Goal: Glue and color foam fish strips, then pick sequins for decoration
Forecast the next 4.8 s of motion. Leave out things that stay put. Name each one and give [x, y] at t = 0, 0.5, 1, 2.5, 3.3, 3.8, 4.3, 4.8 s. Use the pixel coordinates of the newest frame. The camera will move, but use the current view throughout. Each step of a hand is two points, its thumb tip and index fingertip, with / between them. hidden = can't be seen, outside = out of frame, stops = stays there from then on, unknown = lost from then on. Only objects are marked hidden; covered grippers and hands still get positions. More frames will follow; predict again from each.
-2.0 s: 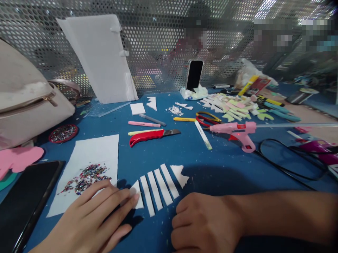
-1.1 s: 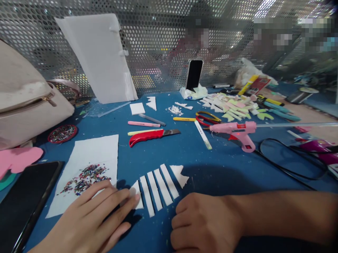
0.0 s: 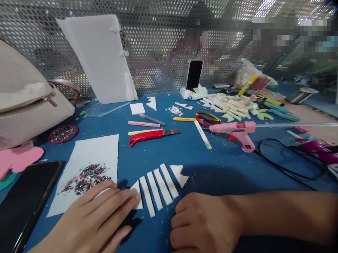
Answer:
left hand: [127, 217]/[139, 201] [130, 214]/[141, 201] [130, 214]/[141, 201] [131, 213]/[137, 186] [133, 208]/[143, 189] [140, 230]/[163, 210] [137, 225]/[161, 211] [141, 252]/[158, 210]
right hand: outside outside/[184, 252] outside/[182, 252] outside/[182, 251] outside outside/[184, 252] outside/[196, 251] [160, 249]/[152, 200]

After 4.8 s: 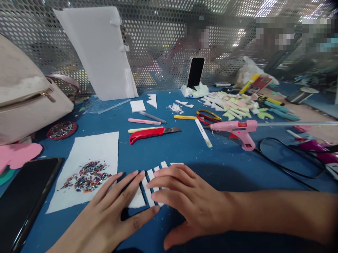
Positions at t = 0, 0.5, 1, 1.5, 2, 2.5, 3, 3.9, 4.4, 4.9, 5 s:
left hand: [141, 248]/[159, 207] outside/[159, 210] outside/[159, 212] outside/[158, 211] outside/[158, 212] outside/[157, 211] outside/[157, 212] outside/[158, 210] outside/[159, 208] outside/[158, 207] outside/[158, 209]
right hand: [161, 245]/[153, 197] [150, 235]/[138, 182] [148, 227]/[134, 182] unknown

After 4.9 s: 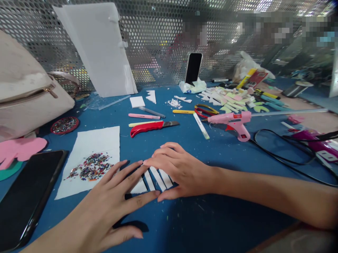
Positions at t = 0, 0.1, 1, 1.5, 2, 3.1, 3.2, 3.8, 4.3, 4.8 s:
left hand: [142, 236]/[159, 191] [142, 238]/[159, 193] [142, 235]/[160, 193] [138, 225]/[154, 187] [137, 223]/[148, 185] [143, 222]/[152, 180] [143, 221]/[152, 179] [142, 220]/[150, 177] [143, 224]/[151, 178] [142, 223]/[150, 178]
right hand: [155, 198]/[144, 163] [156, 197]/[145, 164] [164, 196]/[151, 155] [163, 194]/[151, 155] [173, 224]/[166, 206] [171, 220]/[165, 205] stops

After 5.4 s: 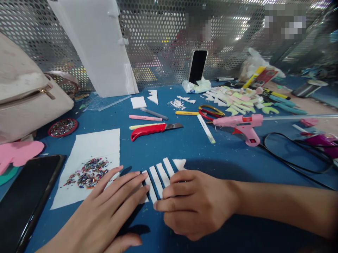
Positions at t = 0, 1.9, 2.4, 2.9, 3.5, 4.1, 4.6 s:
pink marker pen: [146, 118] [146, 118] [146, 118] [146, 118] [140, 109] [144, 165] [146, 165]
left hand: [142, 240]/[151, 191] [139, 222]/[150, 194] [139, 223]/[150, 193] [140, 226]/[151, 194] [141, 228]/[152, 198] [138, 226]/[152, 196] [137, 228]/[151, 198]

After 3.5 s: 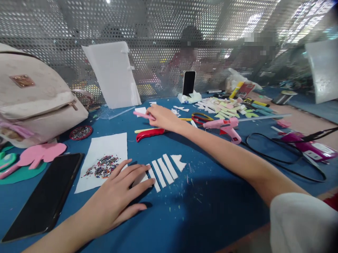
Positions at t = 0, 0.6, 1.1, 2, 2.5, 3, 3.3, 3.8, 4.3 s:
pink marker pen: [144, 116] [149, 152] [150, 154] [149, 160] [144, 161] [148, 151] [162, 118] [168, 111] [155, 143]
left hand: [147, 203]/[155, 182] [144, 204]/[155, 181] [144, 205]/[154, 183] [145, 203]/[155, 182] [145, 203]/[154, 182] [145, 203]/[155, 183] [147, 201]/[158, 180] [156, 216]/[167, 182] [153, 220]/[165, 183]
right hand: [152, 120]/[149, 119] [143, 165]/[153, 163] [146, 167]/[155, 164] [144, 169]/[154, 166] [143, 172]/[153, 169] [144, 163]/[154, 160] [152, 127]/[157, 130] [156, 121]/[160, 124] [149, 154]/[159, 156]

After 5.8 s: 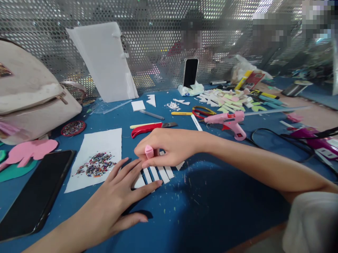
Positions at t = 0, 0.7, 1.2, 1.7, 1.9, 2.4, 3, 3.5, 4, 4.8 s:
right hand: [143, 166]/[159, 157] [142, 167]/[159, 156] [142, 162]/[157, 156] [143, 164]/[158, 157] [144, 163]/[158, 156] [143, 163]/[159, 153] [142, 165]/[157, 159] stops

